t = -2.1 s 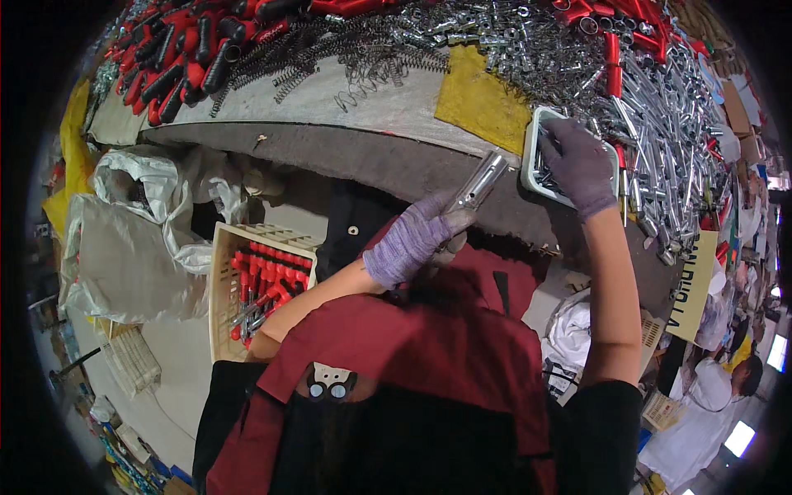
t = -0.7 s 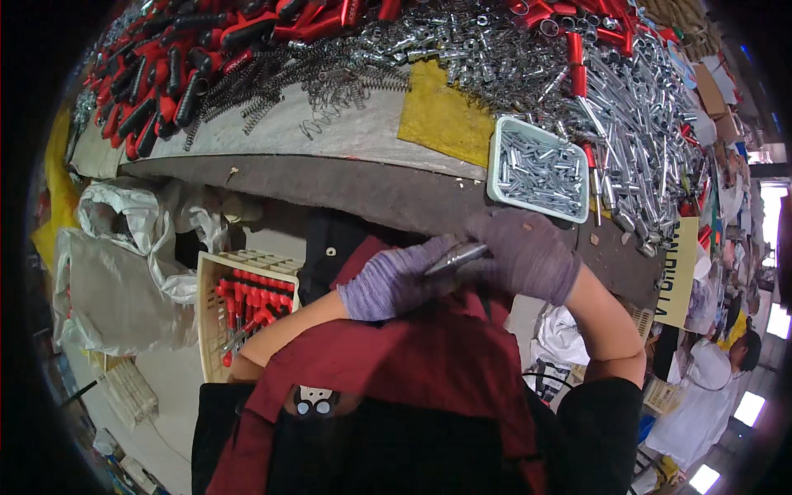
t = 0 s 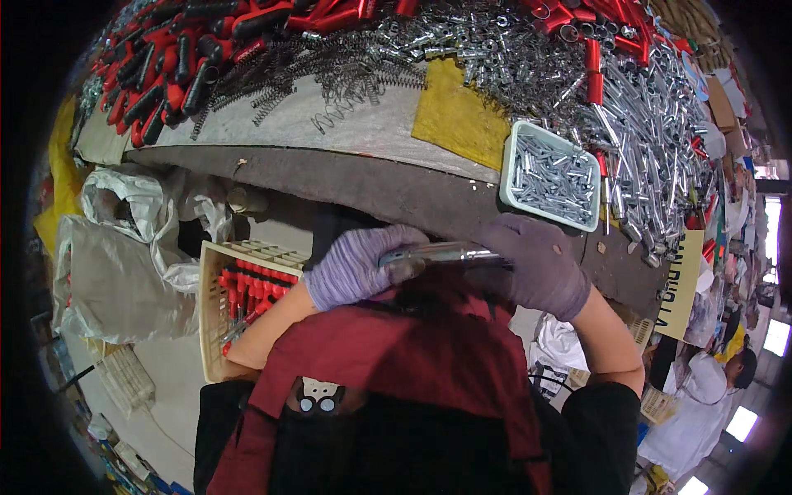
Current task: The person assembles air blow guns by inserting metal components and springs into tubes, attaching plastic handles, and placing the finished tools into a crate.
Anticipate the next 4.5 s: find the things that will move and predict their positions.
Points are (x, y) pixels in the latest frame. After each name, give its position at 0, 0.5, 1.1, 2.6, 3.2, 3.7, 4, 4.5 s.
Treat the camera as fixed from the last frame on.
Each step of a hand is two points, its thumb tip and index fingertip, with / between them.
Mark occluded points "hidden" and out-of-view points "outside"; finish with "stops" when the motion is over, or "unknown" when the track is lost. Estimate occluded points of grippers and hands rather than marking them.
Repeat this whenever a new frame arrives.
chrome slotted tube: (427, 255) (397, 182) (393, 192) (404, 98) (475, 168) (446, 163) (432, 126) (380, 137)
red metal sleeve: (593, 56) (593, 56) (593, 56) (622, 108) (536, 138) (470, 99) (457, 66) (401, 110)
left hand: (417, 262)/(416, 241) (369, 160)/(373, 143) (378, 181)/(379, 155) (399, 114)/(407, 101) (455, 198)/(464, 156) (436, 201)/(442, 150) (415, 171)/(423, 115) (399, 155)/(397, 104)
right hand: (475, 273)/(479, 240) (422, 209)/(435, 179) (413, 216)/(423, 185) (618, 123)/(638, 92) (547, 143)/(559, 128) (480, 87)/(466, 67) (451, 61)/(445, 29) (406, 54)/(389, 43)

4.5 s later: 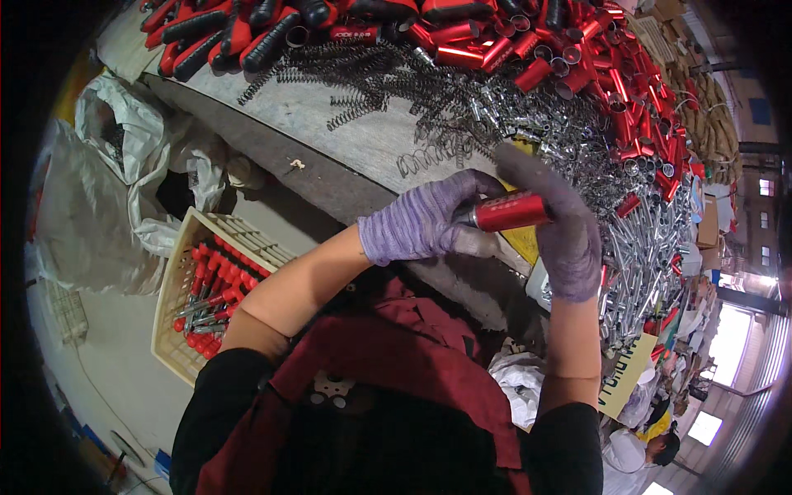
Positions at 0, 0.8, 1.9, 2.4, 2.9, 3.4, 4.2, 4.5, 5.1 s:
chrome slotted tube: (470, 217) (462, 222) (436, 209) (497, 258) (498, 272) (500, 283) (494, 357) (484, 368) (470, 362)
red metal sleeve: (511, 212) (511, 219) (477, 189) (539, 271) (539, 291) (541, 302) (531, 372) (517, 379) (502, 373)
red and black pistol-grip handle: hidden hidden outside (650, 324) (614, 339) (604, 333) (598, 388) (586, 386) (563, 387)
coil spring: hidden hidden (519, 163) (571, 279) hidden hidden hidden hidden hidden
left hand: (491, 249)/(492, 187) (469, 258)/(477, 220) (457, 236)/(457, 204) (499, 293)/(506, 250) (499, 309)/(512, 264) (501, 308)/(513, 271) (497, 369)/(506, 335) (489, 383)/(498, 349) (473, 370)/(478, 345)
right hand: (565, 190)/(537, 148) (619, 232)/(607, 207) (595, 26)/(588, 7) (642, 361)/(662, 302) (608, 363)/(622, 334) (593, 349)/(608, 315) (654, 344)/(639, 305) (647, 348)/(613, 312) (602, 359)/(601, 326)

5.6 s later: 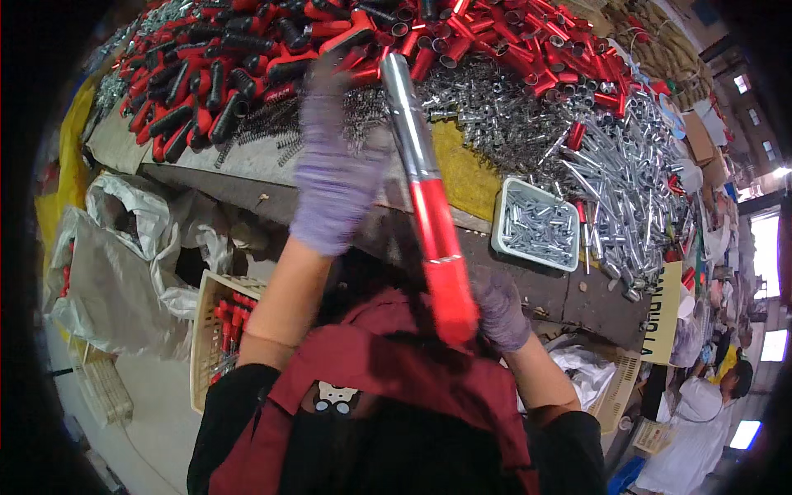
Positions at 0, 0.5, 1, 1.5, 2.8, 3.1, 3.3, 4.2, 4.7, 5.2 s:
chrome slotted tube: (407, 118) (433, 220) (433, 224) (424, 259) (438, 265) (454, 262) (475, 253) (475, 270) (471, 273) (467, 277)
red and black pistol-grip handle: (453, 301) (392, 301) (384, 303) hidden hidden hidden hidden hidden hidden hidden
small metal fitting: hidden hidden (461, 116) hidden (455, 251) (481, 245) (509, 237) hidden hidden hidden
chrome nozzle: hidden hidden hidden hidden hidden hidden (552, 213) (513, 258) (511, 262) (505, 267)
left hand: (400, 138)/(398, 107) (441, 250)/(433, 237) (436, 247)/(432, 242) (440, 272)/(434, 250) (442, 289)/(438, 272) (457, 287)/(458, 256) (472, 281)/(473, 258) (477, 293)/(471, 272) (476, 292)/(469, 278) (472, 296)/(463, 281)
right hand: (457, 291)/(445, 287) (459, 130)/(462, 125) (467, 120)/(473, 108) (474, 254)/(463, 238) (648, 190)/(652, 193) (632, 174)/(630, 166) (572, 212)/(568, 182) (519, 268)/(513, 232) (502, 281)/(510, 245) (499, 289)/(515, 259)

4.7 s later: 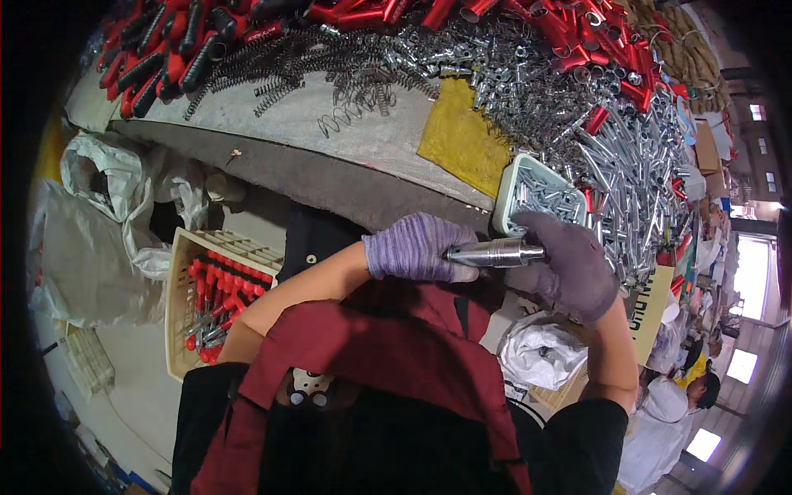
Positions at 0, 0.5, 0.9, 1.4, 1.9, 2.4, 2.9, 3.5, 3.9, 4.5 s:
chrome slotted tube: (470, 255) (464, 258) (463, 258) (420, 273) (386, 285) (403, 292) (405, 286) (405, 283) stops
red metal sleeve: hidden hidden hidden hidden (412, 315) (421, 316) (426, 309) stops
red and black pistol-grip handle: hidden hidden hidden hidden (436, 349) (431, 326) (435, 319) stops
chrome nozzle: (519, 252) (511, 256) (509, 259) (420, 254) (355, 249) (389, 276) (392, 273) stops
left hand: (475, 279)/(467, 259) (468, 282)/(460, 261) (462, 282)/(453, 261) (444, 351)/(461, 337) (379, 259)/(388, 263) (419, 306)/(422, 312) (423, 306)/(427, 308) stops
right hand: (508, 276)/(520, 234) (503, 284)/(524, 251) (492, 285)/(512, 253) (447, 337)/(446, 326) (422, 364)/(428, 324) (421, 330)/(427, 314) (425, 326)/(433, 308) stops

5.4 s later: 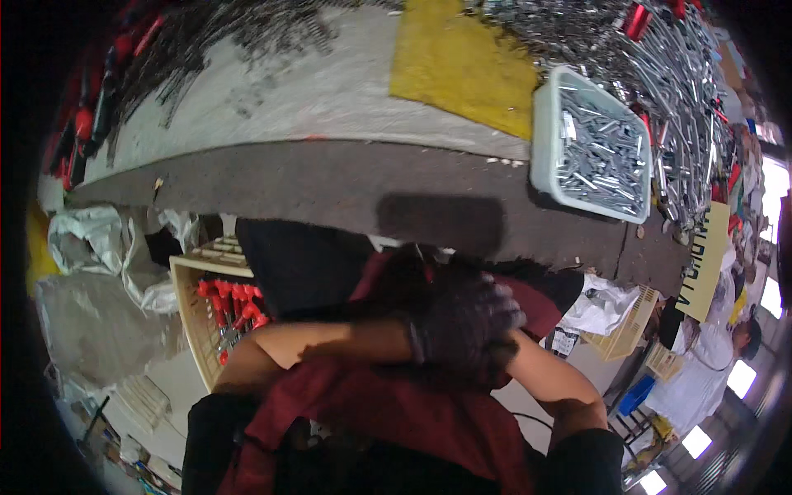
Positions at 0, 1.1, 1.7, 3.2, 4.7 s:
chrome slotted tube: hidden (459, 226) (224, 327) hidden hidden
red metal sleeve: hidden (499, 258) (253, 324) hidden hidden
red and black pistol-grip handle: hidden (546, 315) (287, 333) hidden hidden
chrome nozzle: hidden (423, 203) (206, 329) hidden hidden
short chrome socket: hidden hidden hidden (586, 263) (676, 216)
left hand: (496, 323)/(502, 302) (402, 179)/(412, 179) (233, 320)/(241, 310) (574, 266)/(609, 231) (465, 196)/(472, 170)
right hand: (476, 296)/(481, 277) (541, 285)/(524, 276) (286, 350)/(283, 309) (589, 288)/(576, 250) (678, 232)/(682, 219)

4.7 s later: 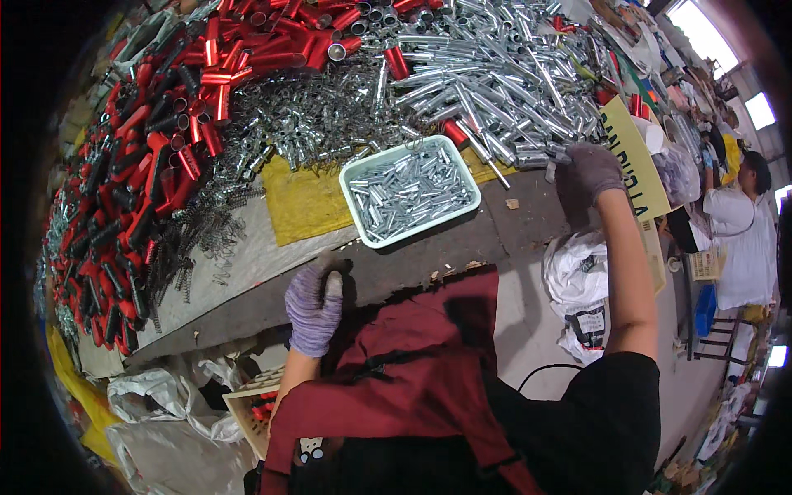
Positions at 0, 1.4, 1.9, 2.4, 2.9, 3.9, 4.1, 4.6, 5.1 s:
steel piston rod assembly: hidden hidden (370, 304) (347, 281) (356, 267) (275, 245) (272, 253) (268, 254) (251, 262)
chrome tube: hidden hidden hidden hidden hidden hidden hidden (105, 187) (221, 63)
left hand: (337, 277)/(335, 260) (374, 299)/(373, 298) (385, 333)/(385, 319) (351, 313)/(371, 298) (356, 297)/(363, 288) (277, 276)/(267, 247) (272, 280)/(266, 257) (268, 280)/(262, 253) (258, 284)/(248, 260)
right hand: (570, 166)/(568, 152) (324, 292)/(350, 262) (359, 272)/(386, 278) (415, 147)/(412, 121) (401, 129)/(392, 125) (116, 211)/(111, 213) (117, 203)/(117, 201) (111, 190)/(105, 180) (221, 129)/(239, 82)

